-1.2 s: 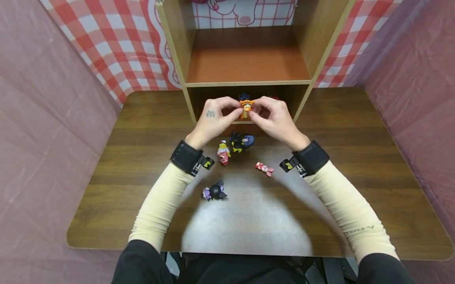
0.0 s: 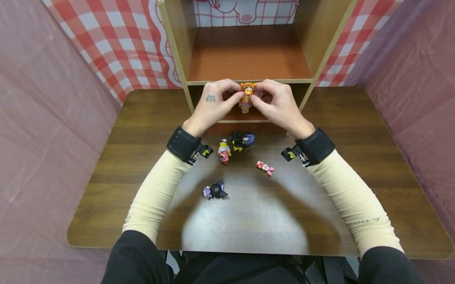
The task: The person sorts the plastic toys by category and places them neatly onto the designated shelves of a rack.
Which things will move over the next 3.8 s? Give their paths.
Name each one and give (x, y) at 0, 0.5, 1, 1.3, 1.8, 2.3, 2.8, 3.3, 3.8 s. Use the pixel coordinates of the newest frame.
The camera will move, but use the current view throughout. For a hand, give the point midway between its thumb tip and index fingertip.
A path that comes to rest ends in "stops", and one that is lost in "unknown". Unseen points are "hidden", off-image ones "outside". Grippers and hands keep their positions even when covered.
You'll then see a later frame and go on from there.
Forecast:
orange Tigger figurine: (247, 92) (248, 81) (247, 74) (247, 70) (247, 67) (247, 64) stops
left hand: (248, 94) (249, 83) (246, 74) (247, 71) (247, 68) (247, 66) (247, 63) (246, 63) (244, 60)
right hand: (256, 97) (255, 85) (255, 76) (256, 74) (256, 70) (256, 67) (255, 63) (254, 64) (261, 58)

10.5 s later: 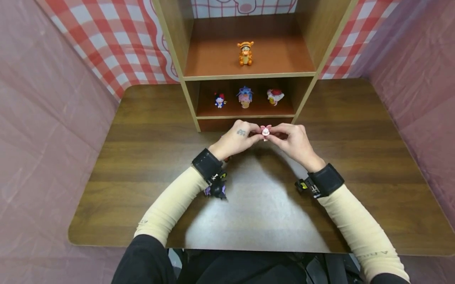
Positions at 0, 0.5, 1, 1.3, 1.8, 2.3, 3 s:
pink Piglet figurine: (265, 133) (268, 125) (271, 112) (272, 105) (280, 91) (287, 73) (288, 58)
left hand: (268, 136) (271, 129) (274, 118) (275, 111) (281, 99) (288, 81) (289, 67)
right hand: (270, 134) (273, 126) (277, 115) (278, 108) (284, 94) (291, 75) (291, 61)

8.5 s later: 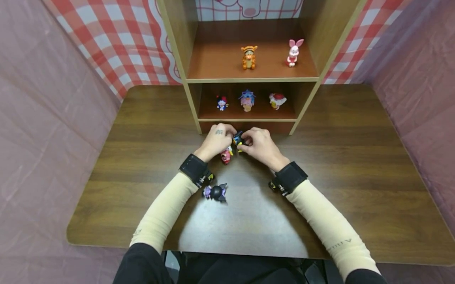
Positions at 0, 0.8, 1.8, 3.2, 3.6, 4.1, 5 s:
yellow Pikachu figurine with dark hood: (239, 142) (246, 148) (251, 153) (238, 127) (234, 116) (228, 102) (221, 77)
left hand: (238, 134) (246, 144) (253, 150) (238, 125) (233, 115) (228, 101) (220, 75)
right hand: (244, 143) (255, 151) (260, 156) (247, 127) (243, 117) (239, 102) (231, 77)

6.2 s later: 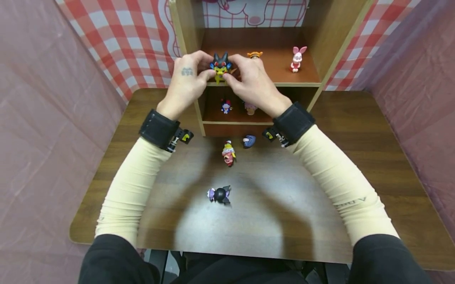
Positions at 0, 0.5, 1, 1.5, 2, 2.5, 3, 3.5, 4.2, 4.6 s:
yellow Pikachu figurine with dark hood: (220, 68) (219, 63) (217, 61) stops
left hand: (219, 66) (218, 60) (217, 59) (216, 62) (217, 61) (210, 62) (215, 76) (229, 123) (239, 152) (239, 154)
right hand: (229, 70) (226, 66) (226, 62) (225, 61) (226, 59) (230, 64) (235, 91) (244, 127) (245, 157) (242, 162)

